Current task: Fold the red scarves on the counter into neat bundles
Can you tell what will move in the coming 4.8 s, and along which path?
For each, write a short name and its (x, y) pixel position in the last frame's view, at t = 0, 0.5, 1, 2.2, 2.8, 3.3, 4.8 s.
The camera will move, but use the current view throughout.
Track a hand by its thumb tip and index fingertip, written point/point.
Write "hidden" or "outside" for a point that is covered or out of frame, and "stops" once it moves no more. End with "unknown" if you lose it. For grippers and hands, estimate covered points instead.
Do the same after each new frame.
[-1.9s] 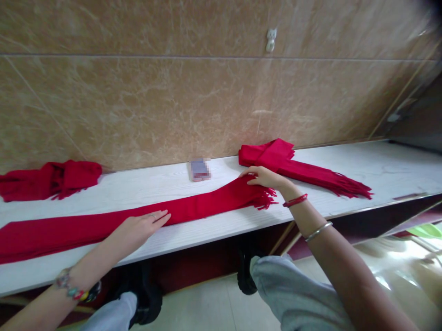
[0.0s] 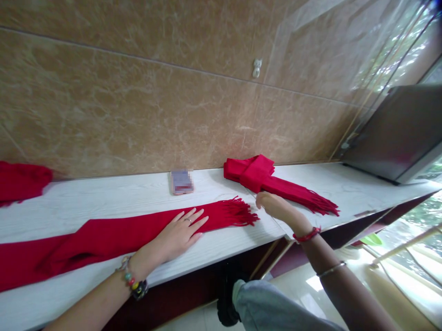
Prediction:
right hand: (262, 203)/(254, 209) (237, 213)/(232, 222) (252, 202)/(243, 207) (243, 214)/(238, 218) (238, 205)/(230, 209) (243, 215)/(237, 219) (227, 220)/(221, 224)

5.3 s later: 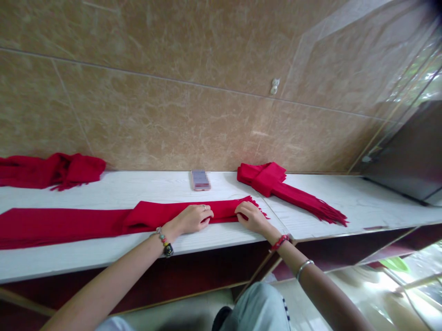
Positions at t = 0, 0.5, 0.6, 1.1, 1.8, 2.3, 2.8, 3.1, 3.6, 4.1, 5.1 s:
left hand: (208, 219)/(210, 220) (213, 222)/(216, 223) (213, 223)/(215, 225) (212, 221)/(215, 221) (207, 218)/(217, 219) (207, 222)/(224, 219) (216, 228)/(224, 219) (216, 227)/(224, 218) (216, 227)/(223, 218) (216, 227)/(223, 217) (206, 220)/(208, 219)
right hand: (240, 214)/(235, 216) (243, 215)/(238, 219) (242, 219)/(237, 222) (240, 220)/(237, 220) (241, 217)/(238, 218) (247, 216)/(241, 217) (239, 216)/(233, 211) (255, 217)/(245, 212) (237, 203)/(231, 196) (247, 206)/(244, 198) (230, 215)/(225, 216)

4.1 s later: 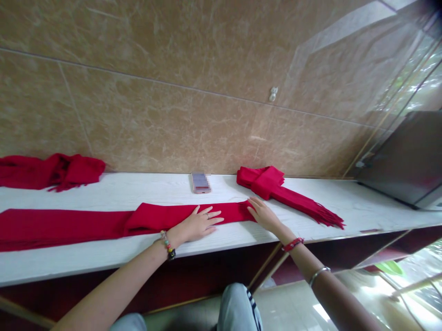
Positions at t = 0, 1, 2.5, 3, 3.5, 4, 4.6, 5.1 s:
left hand: (217, 229)/(224, 220) (208, 222)/(209, 222) (206, 222)/(207, 223) (205, 224)/(209, 226) (201, 222)/(216, 217) (206, 218)/(218, 214) (202, 222)/(222, 222) (199, 220)/(220, 222)
right hand: (247, 209)/(244, 201) (231, 217)/(226, 218) (237, 220)/(228, 218) (245, 219)/(235, 217) (243, 219)/(232, 213) (241, 209)/(229, 206) (244, 217)/(231, 214) (243, 217)/(230, 214)

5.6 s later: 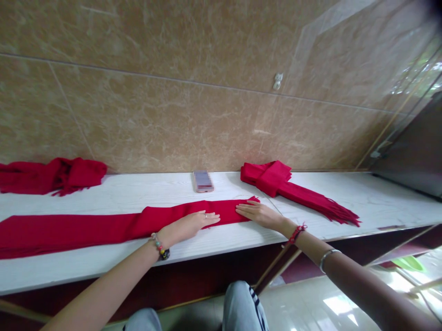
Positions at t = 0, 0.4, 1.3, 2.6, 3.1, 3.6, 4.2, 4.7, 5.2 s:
long red fringed scarf: (166, 217) (167, 215) (166, 218) (150, 223) (151, 224) (149, 226) (149, 221) stops
left hand: (200, 220)/(224, 221) (197, 224)/(223, 224) (216, 231)/(226, 219) (113, 233)/(138, 217) (80, 239)/(117, 224) (125, 238)/(146, 223) (149, 231)/(158, 230) (152, 227)/(156, 229) (152, 233)/(159, 234)
right hand: (248, 214)/(234, 212) (249, 217)/(235, 214) (260, 216)/(256, 203) (200, 228)/(190, 215) (201, 230)/(190, 224) (197, 231)/(189, 225) (192, 231)/(188, 227) (197, 226)/(191, 227) (202, 230)/(196, 228)

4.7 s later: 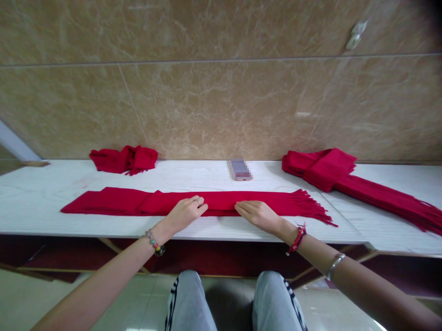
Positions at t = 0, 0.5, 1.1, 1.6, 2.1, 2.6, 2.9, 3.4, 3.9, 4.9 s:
long red fringed scarf: (196, 200) (196, 201) (197, 201) (196, 201) (195, 200) (195, 201) (194, 200) (191, 202) (192, 202) (185, 207)
left hand: (199, 206)/(202, 209) (199, 212)/(204, 213) (199, 210)/(208, 210) (187, 213)/(210, 212) (202, 213)/(216, 209) (196, 215)/(199, 210) (201, 213)/(205, 208) (210, 206)/(212, 195) (208, 208)/(206, 195) (92, 206)/(97, 203)
right hand: (241, 211)/(234, 211) (245, 216)/(238, 213) (246, 214)/(237, 211) (245, 215)/(237, 214) (242, 217)/(227, 212) (223, 224)/(216, 207) (224, 222)/(216, 208) (229, 211)/(227, 197) (286, 204)/(280, 198) (201, 222)/(192, 209)

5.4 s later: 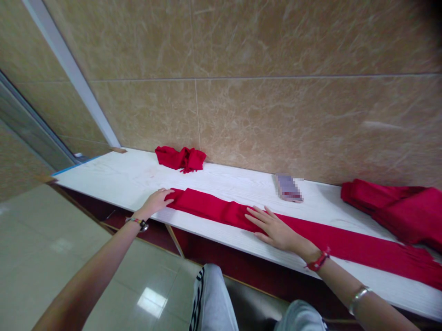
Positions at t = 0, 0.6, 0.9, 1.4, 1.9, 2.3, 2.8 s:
left hand: (173, 200)/(174, 192) (161, 194)/(166, 192) (157, 200)/(163, 186) (135, 193)/(135, 181) (133, 191)/(140, 186) (136, 197)/(149, 189) (150, 202)/(164, 200)

